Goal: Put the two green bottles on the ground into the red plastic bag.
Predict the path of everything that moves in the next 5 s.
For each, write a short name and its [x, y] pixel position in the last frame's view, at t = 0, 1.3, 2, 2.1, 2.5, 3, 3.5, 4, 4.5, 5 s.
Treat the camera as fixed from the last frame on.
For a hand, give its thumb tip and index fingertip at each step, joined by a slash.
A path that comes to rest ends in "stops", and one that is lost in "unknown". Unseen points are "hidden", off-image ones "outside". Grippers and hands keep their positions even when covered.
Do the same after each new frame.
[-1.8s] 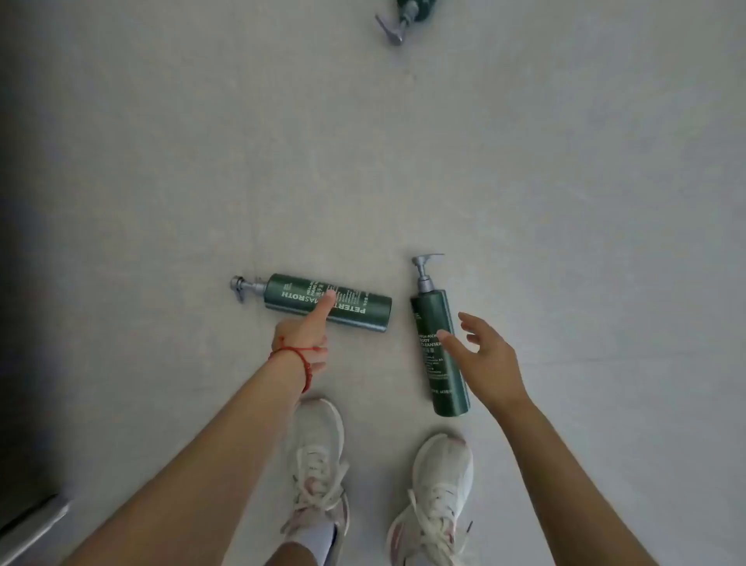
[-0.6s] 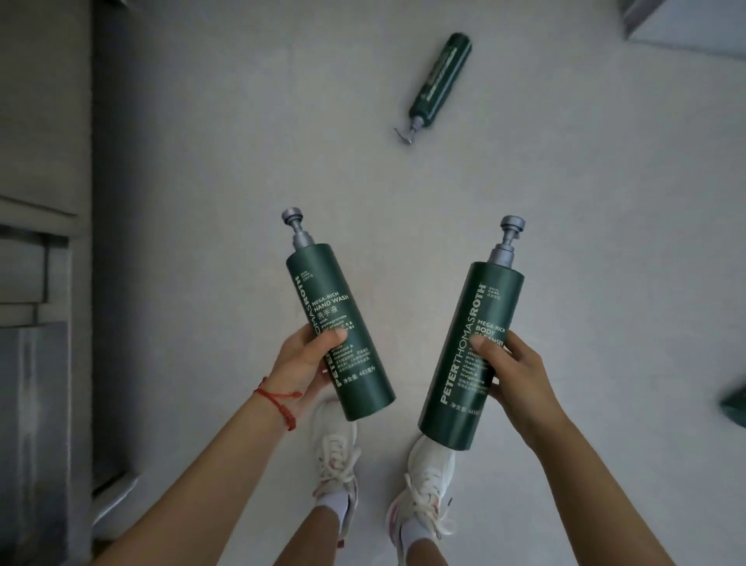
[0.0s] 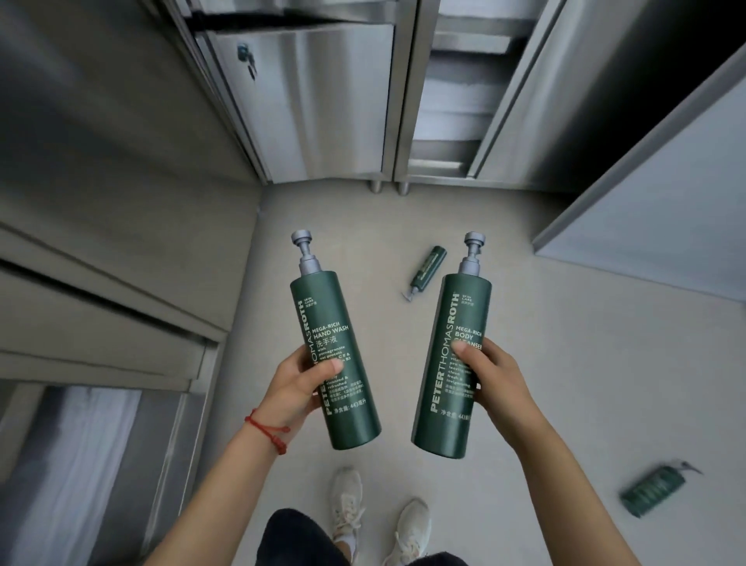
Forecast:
green hand wash pump bottle: [335, 356] outside hidden hidden hidden hidden outside outside outside outside
green body cleanser pump bottle: [452, 362] outside hidden hidden hidden hidden outside outside outside outside
left hand: [343, 369]/[343, 347] outside unknown
right hand: [449, 346]/[442, 340] outside unknown

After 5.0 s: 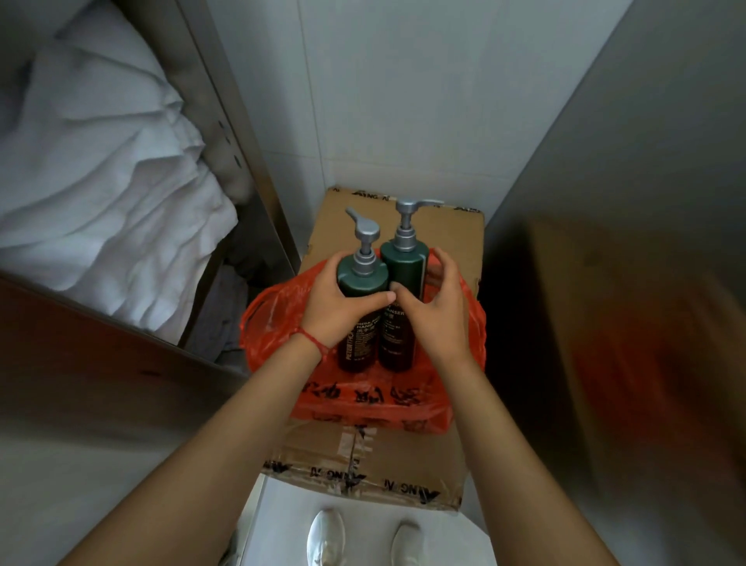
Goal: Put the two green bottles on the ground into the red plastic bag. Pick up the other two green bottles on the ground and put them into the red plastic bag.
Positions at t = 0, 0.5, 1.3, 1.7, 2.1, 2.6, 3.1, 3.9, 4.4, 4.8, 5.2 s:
green hand wash pump bottle: [361, 309] [357, 312] [367, 293] [366, 291] [367, 299] [367, 299] [367, 299] hidden hidden hidden hidden
green body cleanser pump bottle: [401, 300] [400, 309] [425, 305] [425, 306] [429, 314] [429, 314] [429, 314] hidden hidden hidden hidden
left hand: [391, 297]/[370, 259] [379, 305]/[366, 265] [388, 302]/[366, 249] [375, 293]/[340, 243] [336, 388]/[317, 332] outside unknown
right hand: [391, 284]/[428, 245] [385, 305]/[414, 265] [409, 312]/[442, 268] [421, 316]/[458, 268] [483, 397]/[507, 339] outside unknown

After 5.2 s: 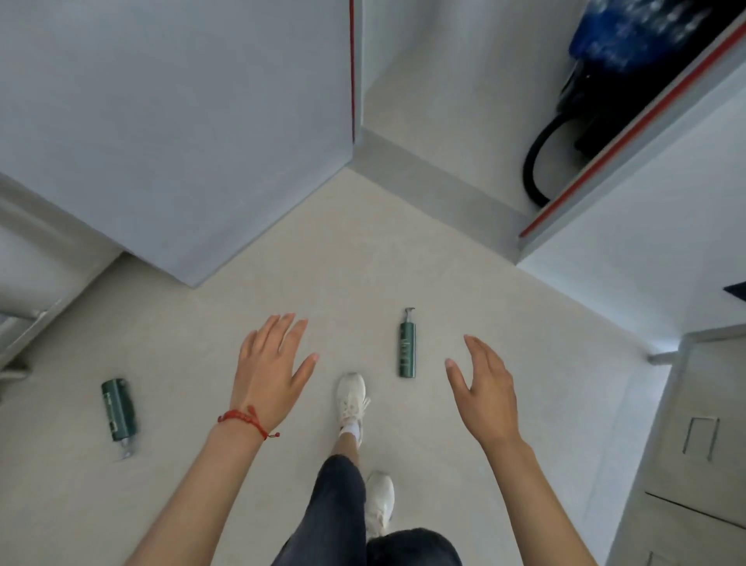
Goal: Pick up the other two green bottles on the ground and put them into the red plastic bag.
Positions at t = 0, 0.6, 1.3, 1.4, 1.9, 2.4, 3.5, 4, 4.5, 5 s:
green body cleanser pump bottle: [407, 348] [407, 348] [405, 345] [403, 339] [393, 271] [327, 204] outside outside outside [22, 419]
left hand: [319, 346]/[302, 333] [369, 265]/[358, 262] [367, 315]/[360, 314] [365, 315]/[358, 311] [340, 266]/[328, 265] [243, 244]/[226, 253] outside outside [7, 469]/[20, 475] [106, 439]/[131, 428]
right hand: [450, 360]/[466, 334] [422, 290]/[431, 287] [399, 325]/[405, 328] [398, 321]/[404, 322] [390, 260]/[394, 246] [314, 197]/[311, 172] outside outside outside [32, 418]/[18, 424]

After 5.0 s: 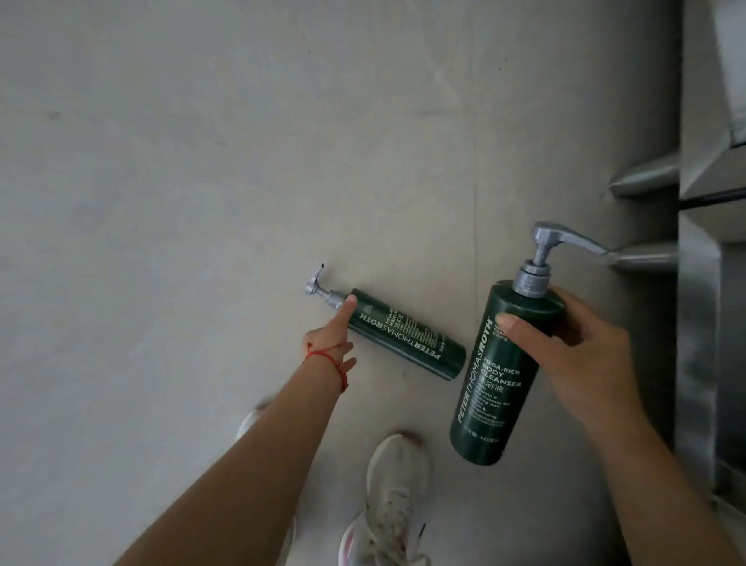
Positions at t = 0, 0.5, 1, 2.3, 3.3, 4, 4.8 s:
green body cleanser pump bottle: [505, 370] [487, 366] [571, 455] hidden hidden hidden hidden
green hand wash pump bottle: [404, 334] [391, 327] [245, 404] hidden hidden hidden hidden
left hand: [356, 297]/[344, 326] [361, 286]/[354, 304] [214, 228]/[212, 228] unknown
right hand: [497, 329]/[514, 301] [484, 324]/[498, 296] [612, 278]/[726, 185] unknown

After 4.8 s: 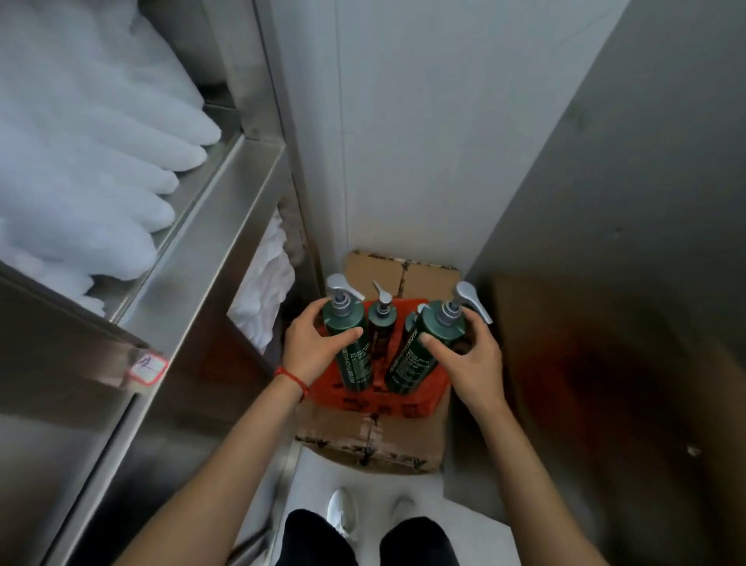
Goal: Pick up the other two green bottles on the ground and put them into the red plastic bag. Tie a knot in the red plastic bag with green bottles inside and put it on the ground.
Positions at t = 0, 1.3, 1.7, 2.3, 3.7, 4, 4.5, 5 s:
green body cleanser pump bottle: [424, 347] [394, 343] [392, 347] [393, 352] [391, 321] stops
green hand wash pump bottle: [350, 342] [362, 350] [364, 354] [369, 359] [369, 357] [369, 357] [369, 357] hidden
red plastic bag: [379, 368] [379, 368] [379, 368] [379, 368] [382, 350] [392, 337] [395, 328] [404, 319]
left hand: [360, 329]/[339, 301] [371, 364]/[359, 334] [374, 369]/[365, 335] [372, 374]/[360, 338] [310, 327]/[313, 330] [321, 310]/[327, 315] [334, 264]/[344, 266] [347, 256]/[358, 259]
right hand: [419, 336]/[445, 302] [394, 374]/[412, 349] [391, 377]/[411, 351] [399, 386]/[419, 357] [459, 341]/[456, 346] [469, 324]/[467, 328] [477, 291]/[472, 292] [485, 282]/[477, 280]

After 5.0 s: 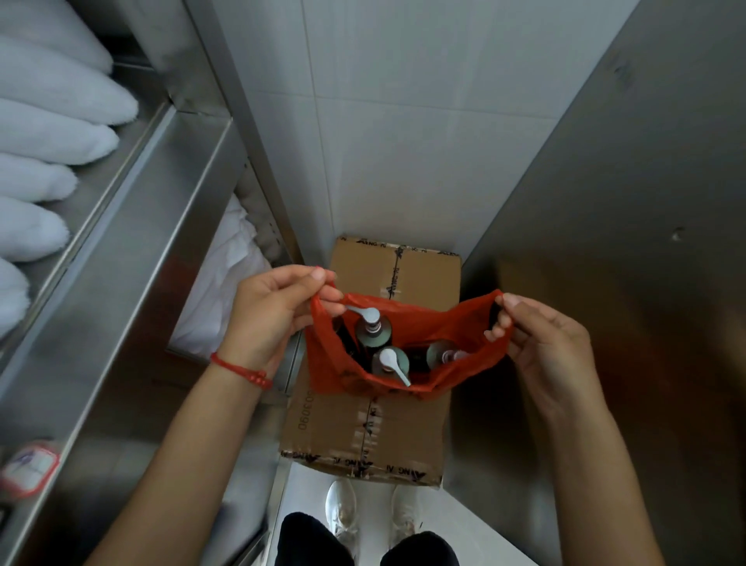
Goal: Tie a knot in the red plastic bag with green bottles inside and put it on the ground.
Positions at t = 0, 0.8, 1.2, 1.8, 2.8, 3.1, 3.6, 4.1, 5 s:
red plastic bag: [396, 350] [397, 352] [396, 347] [388, 346] [374, 342] stops
left hand: [321, 270]/[335, 275] [401, 303]/[406, 285] [406, 306]/[427, 284] [407, 296]/[417, 306] [381, 286]/[392, 293] [381, 285]/[391, 291] [377, 294]/[382, 289] [365, 284]/[373, 287] [301, 330]/[308, 336]
right hand: [499, 299]/[490, 298] [417, 310]/[411, 304] [413, 304]/[414, 302] [417, 303]/[407, 286] [391, 317]/[390, 319] [378, 309]/[387, 309] [378, 307]/[382, 331] [384, 288]/[380, 294] [453, 317]/[447, 318]

